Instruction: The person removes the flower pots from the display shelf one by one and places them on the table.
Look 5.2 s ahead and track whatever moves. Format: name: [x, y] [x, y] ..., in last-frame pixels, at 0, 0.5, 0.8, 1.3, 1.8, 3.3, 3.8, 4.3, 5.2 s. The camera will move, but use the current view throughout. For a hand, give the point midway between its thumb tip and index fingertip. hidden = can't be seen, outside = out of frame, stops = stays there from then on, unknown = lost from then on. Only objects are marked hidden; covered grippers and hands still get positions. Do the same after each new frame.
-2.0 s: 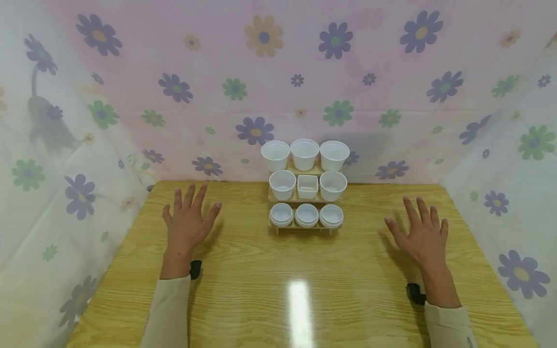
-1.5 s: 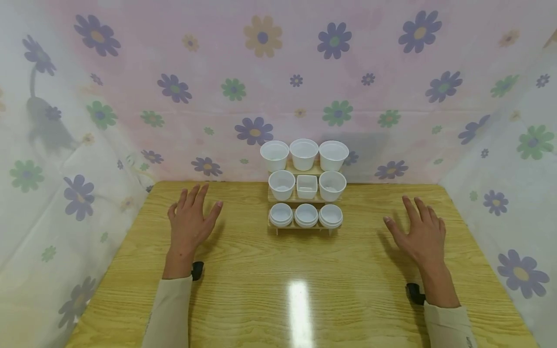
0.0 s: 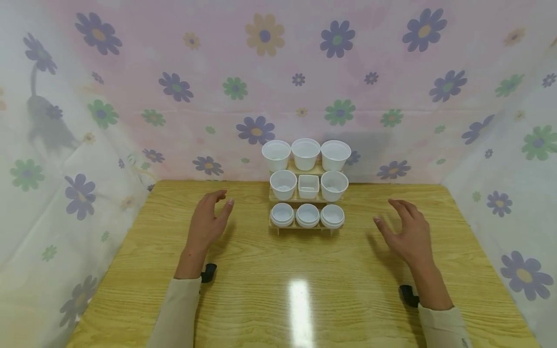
left hand: [224, 195] [229, 197] [236, 199] [246, 203] [255, 206] [266, 212] stops
right hand: [377, 210] [369, 210] [366, 211] [358, 212] [347, 211] [327, 217] [328, 218] stops

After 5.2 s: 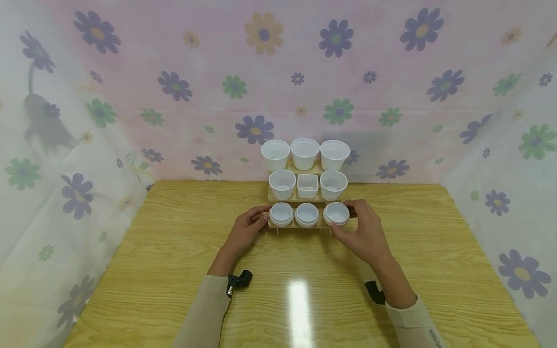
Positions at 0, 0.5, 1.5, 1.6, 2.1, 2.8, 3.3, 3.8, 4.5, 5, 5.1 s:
small round white flower pot: [337, 214] [335, 215] [321, 223] [318, 225] [309, 231] [294, 239] [288, 244] [283, 245] [280, 244] stops
right hand: [331, 216] [329, 217] [315, 225] [312, 227] [303, 233] [288, 242] [282, 247] [277, 247] [274, 246] stops

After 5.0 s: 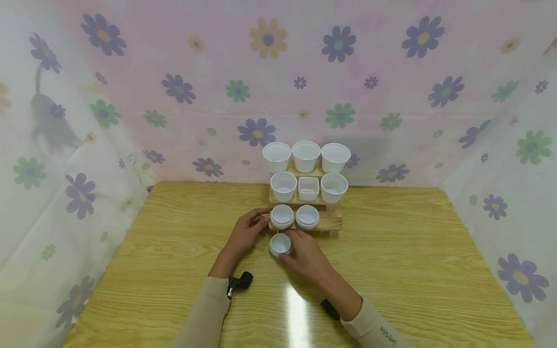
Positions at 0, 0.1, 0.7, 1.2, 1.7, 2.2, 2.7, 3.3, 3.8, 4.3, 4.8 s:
right hand: [274, 245] [274, 245] [275, 245] [276, 245] [277, 244] [279, 242] [281, 239] [287, 233] [296, 225] [300, 221] [300, 218]

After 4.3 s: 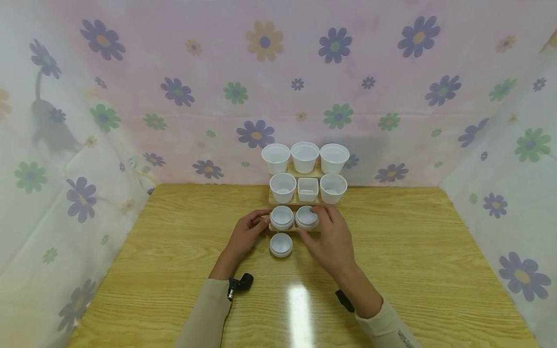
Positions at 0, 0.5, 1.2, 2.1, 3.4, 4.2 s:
small round white flower pot: [307, 217] [307, 217] [307, 217] [309, 223] [309, 238] [307, 243]
right hand: [299, 221] [299, 219] [299, 218] [301, 224] [302, 240] [302, 245]

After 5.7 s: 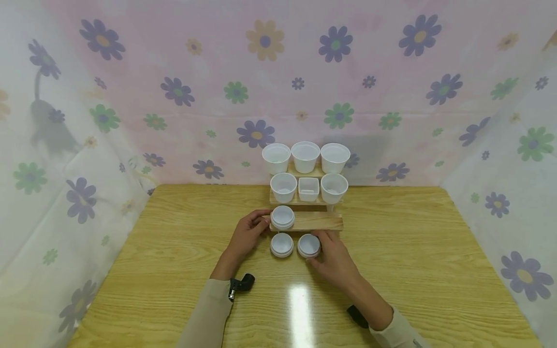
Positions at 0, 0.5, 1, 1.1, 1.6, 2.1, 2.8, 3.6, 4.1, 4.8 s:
right hand: [305, 247] [304, 245] [303, 243] [303, 243] [299, 240] [298, 236] [288, 228] [282, 222] [280, 219] [277, 218]

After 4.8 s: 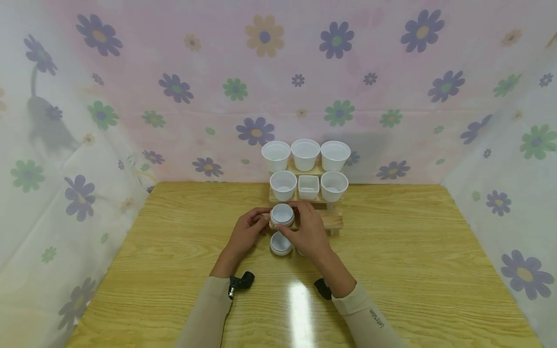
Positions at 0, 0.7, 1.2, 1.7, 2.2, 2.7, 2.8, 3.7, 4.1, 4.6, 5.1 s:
small round white flower pot: [282, 216] [286, 216] [292, 217] [301, 218] [305, 222] [307, 223] [307, 223] [316, 228] [322, 228] [327, 228] [332, 230]
right hand: [277, 216] [280, 216] [286, 218] [295, 220] [299, 224] [301, 226] [301, 226] [310, 228] [316, 228] [319, 226] [324, 231]

